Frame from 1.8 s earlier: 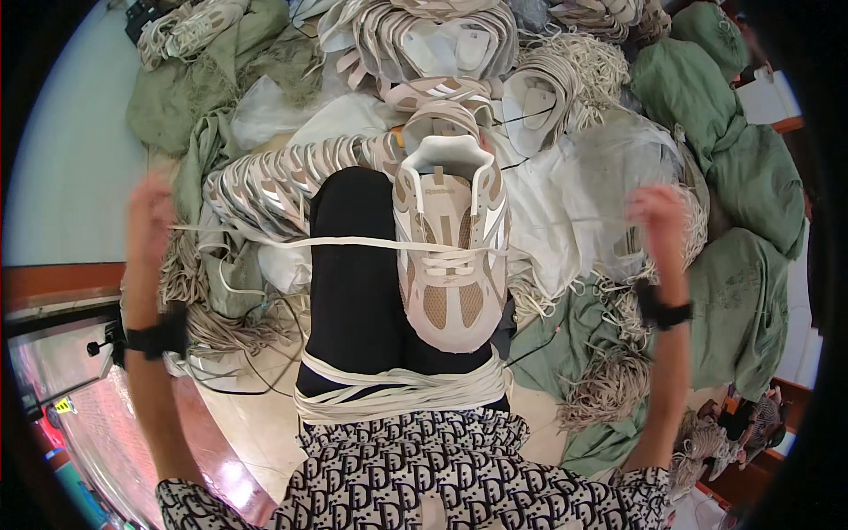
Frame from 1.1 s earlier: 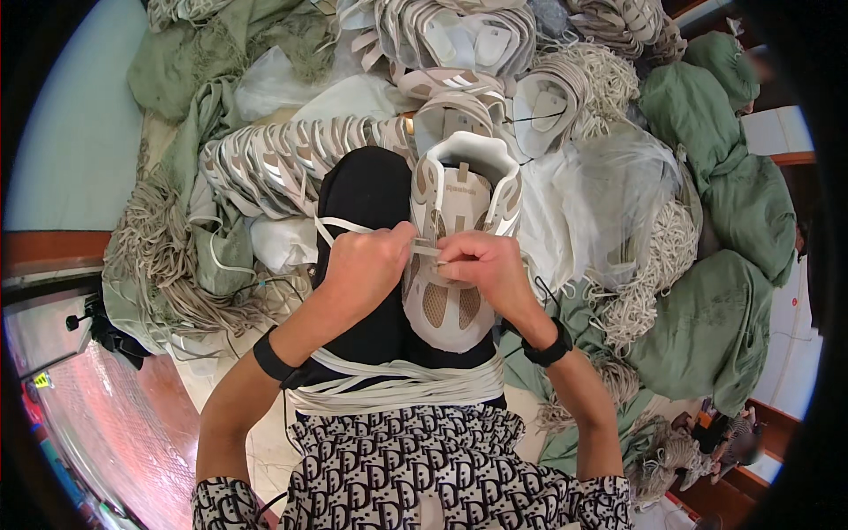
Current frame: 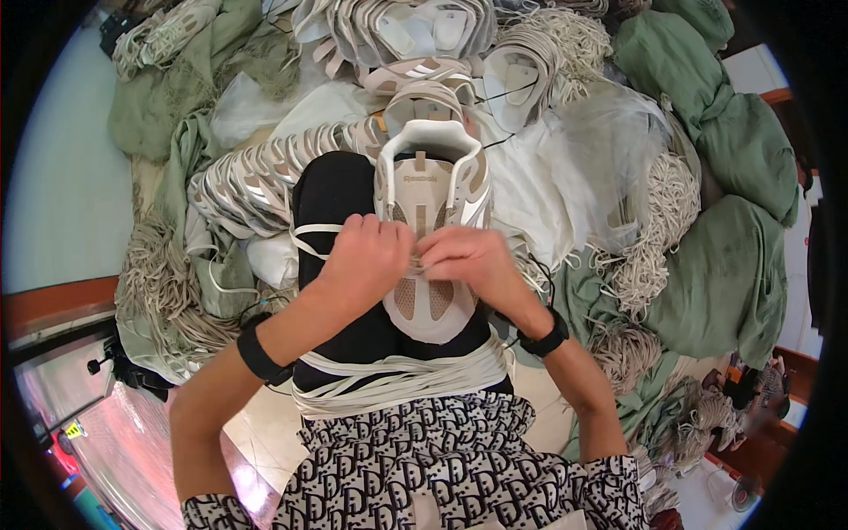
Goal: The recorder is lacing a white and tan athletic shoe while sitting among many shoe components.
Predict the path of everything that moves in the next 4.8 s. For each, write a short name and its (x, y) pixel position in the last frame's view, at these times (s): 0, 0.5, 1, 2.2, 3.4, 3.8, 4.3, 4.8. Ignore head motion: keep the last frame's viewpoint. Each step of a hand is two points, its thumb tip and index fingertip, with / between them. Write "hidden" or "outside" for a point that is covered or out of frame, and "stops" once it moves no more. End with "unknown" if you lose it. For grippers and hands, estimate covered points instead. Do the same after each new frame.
flat cream shoelace: (416, 254) (456, 240) (455, 239) (440, 228) stops
left hand: (391, 248)/(391, 239) (428, 242)/(426, 237) (451, 214)/(451, 217) (272, 145)/(290, 141) (400, 241)/(401, 236) (378, 222)/(398, 199) (392, 223)/(403, 209) (402, 239)/(414, 220)
right hand: (437, 271)/(433, 259) (471, 235)/(472, 226) (465, 231)/(469, 225) (526, 184)/(518, 193) (539, 164)/(531, 156) (495, 223)/(487, 205) (469, 221)/(460, 206) (455, 209)/(444, 192)

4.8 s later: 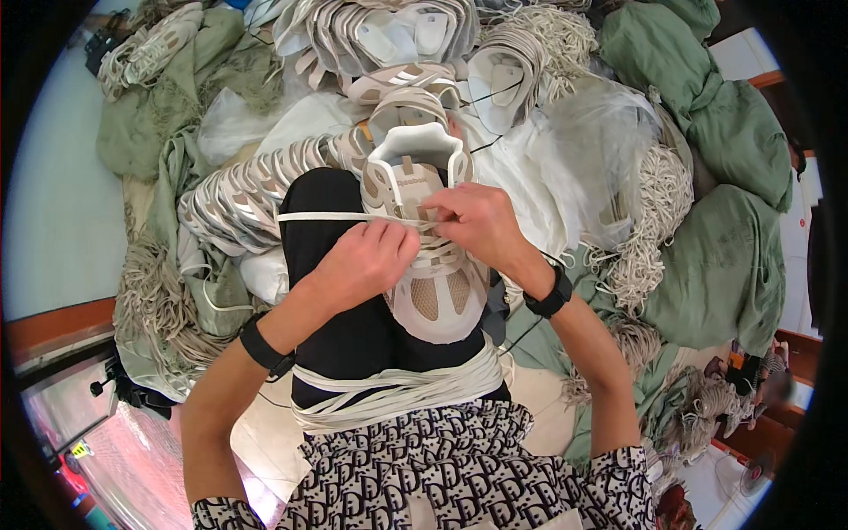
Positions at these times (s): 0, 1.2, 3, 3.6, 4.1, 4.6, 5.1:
left hand: (391, 254)/(401, 235) (391, 224)/(404, 205) (301, 184)/(300, 182) (321, 195)/(336, 169) (382, 228)/(391, 218) (181, 166)/(200, 149) (61, 261)/(65, 256)
right hand: (442, 221)/(430, 205) (462, 243)/(445, 227) (468, 231)/(461, 219) (451, 228)/(431, 215) (537, 206)/(540, 210) (631, 172)/(621, 161) (729, 218)/(725, 210)

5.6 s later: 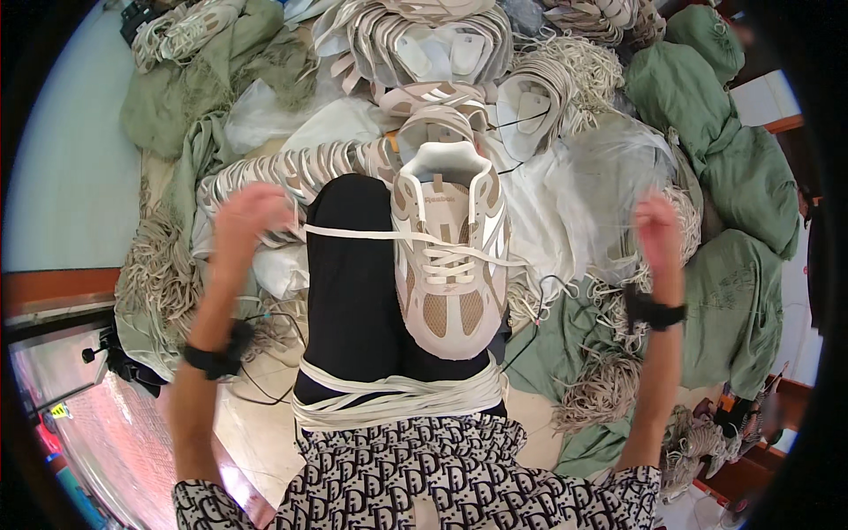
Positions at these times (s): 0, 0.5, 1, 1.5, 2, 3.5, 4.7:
flat cream shoelace: (447, 254) (427, 253) (430, 267) (427, 279) (460, 269) (427, 266) (444, 262)
left hand: (273, 201)/(282, 197) (408, 237)/(408, 230) (404, 265)/(410, 252) (400, 268)/(409, 253) (425, 264)/(427, 258) (409, 216)/(417, 225) (399, 251)/(401, 246)
right hand: (650, 206)/(645, 200) (437, 253)/(434, 255) (437, 263)/(436, 269) (430, 285)/(425, 284) (483, 257)/(479, 252) (432, 280)/(433, 259) (473, 246)/(456, 236)

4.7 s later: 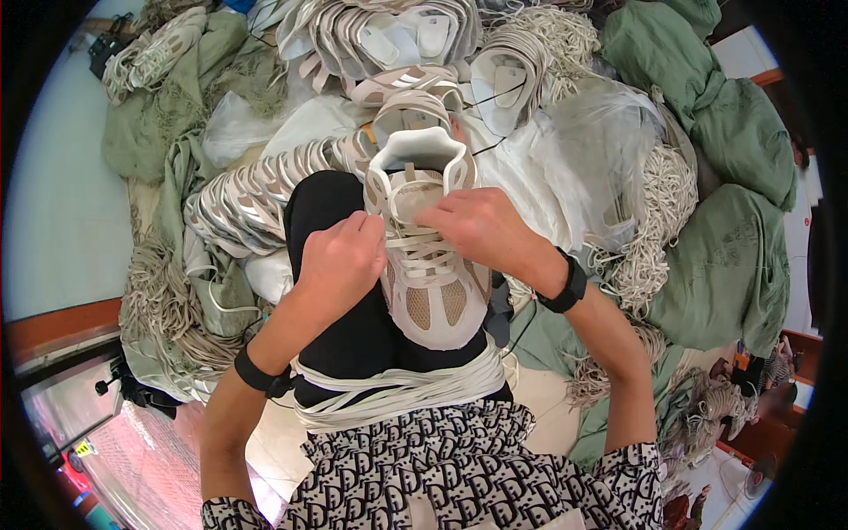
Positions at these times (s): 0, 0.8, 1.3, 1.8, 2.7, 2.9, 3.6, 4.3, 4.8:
flat cream shoelace: (421, 248) (429, 241) (427, 240) (427, 239) (438, 244) (438, 247) (427, 244) stops
left hand: (375, 242)/(375, 237) (389, 227)/(397, 213) (397, 213)/(391, 207) (404, 197)/(401, 193) (434, 239)/(430, 248) (430, 241)/(424, 239) (395, 194)/(386, 189) (408, 221)/(403, 216) (407, 216)/(397, 210)
right hand: (449, 227)/(429, 220) (522, 185)/(513, 163) (483, 201)/(469, 181) (466, 236)/(457, 216) (468, 239)/(461, 213) (447, 251)/(432, 213) (473, 247)/(474, 237) (472, 256)/(469, 241) (475, 258)/(473, 242)

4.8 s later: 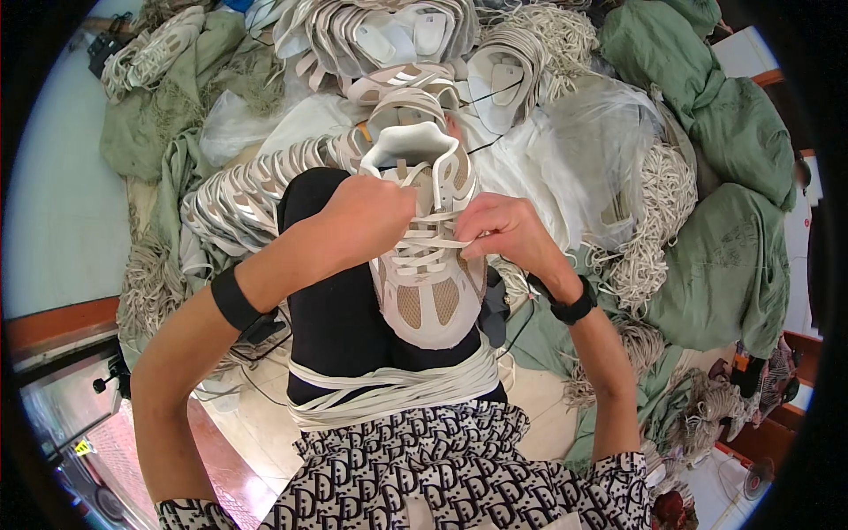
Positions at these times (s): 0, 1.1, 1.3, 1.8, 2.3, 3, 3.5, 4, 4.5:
white and tan athletic shoe upper: (424, 236) (419, 233) (418, 232) (419, 235) (419, 234) (421, 238) (424, 234) (422, 235) (466, 229)
flat cream shoelace: (423, 241) (414, 233) (413, 232) (418, 235) (418, 236) (420, 242) (417, 236) (407, 237) (401, 252)
left hand: (399, 214)/(390, 208) (203, 135)/(198, 132) (146, 143)/(141, 144) (175, 150)/(169, 154) (136, 157)/(131, 156) (392, 226)/(404, 207) (405, 191)/(408, 196) (106, 147)/(119, 139) (107, 195)/(110, 193)
right hand: (469, 257)/(466, 240) (458, 257)/(461, 242) (458, 241)/(462, 230) (465, 247)/(468, 237) (455, 233)/(464, 229) (448, 223)/(426, 208) (459, 176)/(446, 157) (400, 227)/(380, 203) (740, 164)/(736, 138)

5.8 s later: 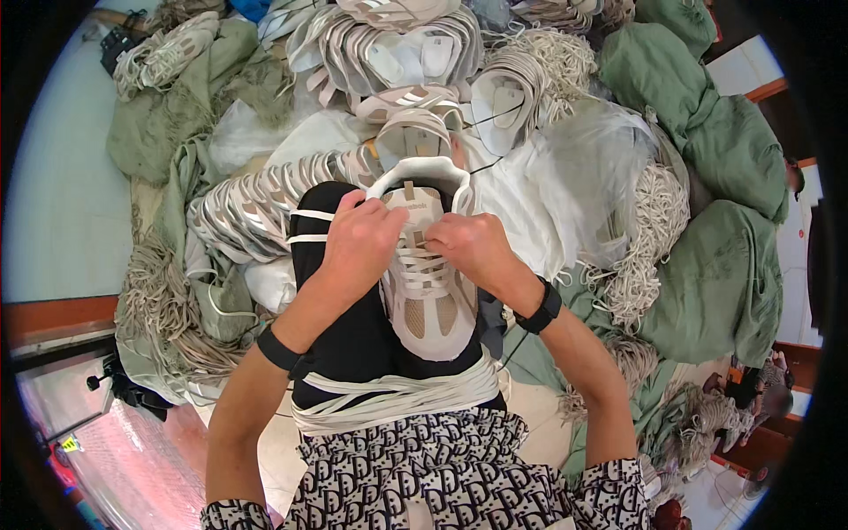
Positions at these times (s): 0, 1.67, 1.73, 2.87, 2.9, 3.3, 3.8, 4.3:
flat cream shoelace: (421, 262) (421, 270) (421, 271) (428, 268) (427, 268) (423, 280) (430, 280) (427, 272)
left hand: (392, 226)/(400, 218) (399, 244)/(399, 245) (401, 244)/(401, 247) (406, 265)/(414, 244) (405, 267)/(414, 245) (404, 282)/(414, 259) (410, 286)/(422, 262) (401, 246)/(408, 231)
right hand: (436, 242)/(434, 237) (432, 241)/(426, 230) (434, 242)/(428, 230) (436, 234)/(432, 215) (435, 228)/(430, 209) (416, 249)/(406, 227) (425, 246)/(418, 231) (424, 235)/(406, 211)

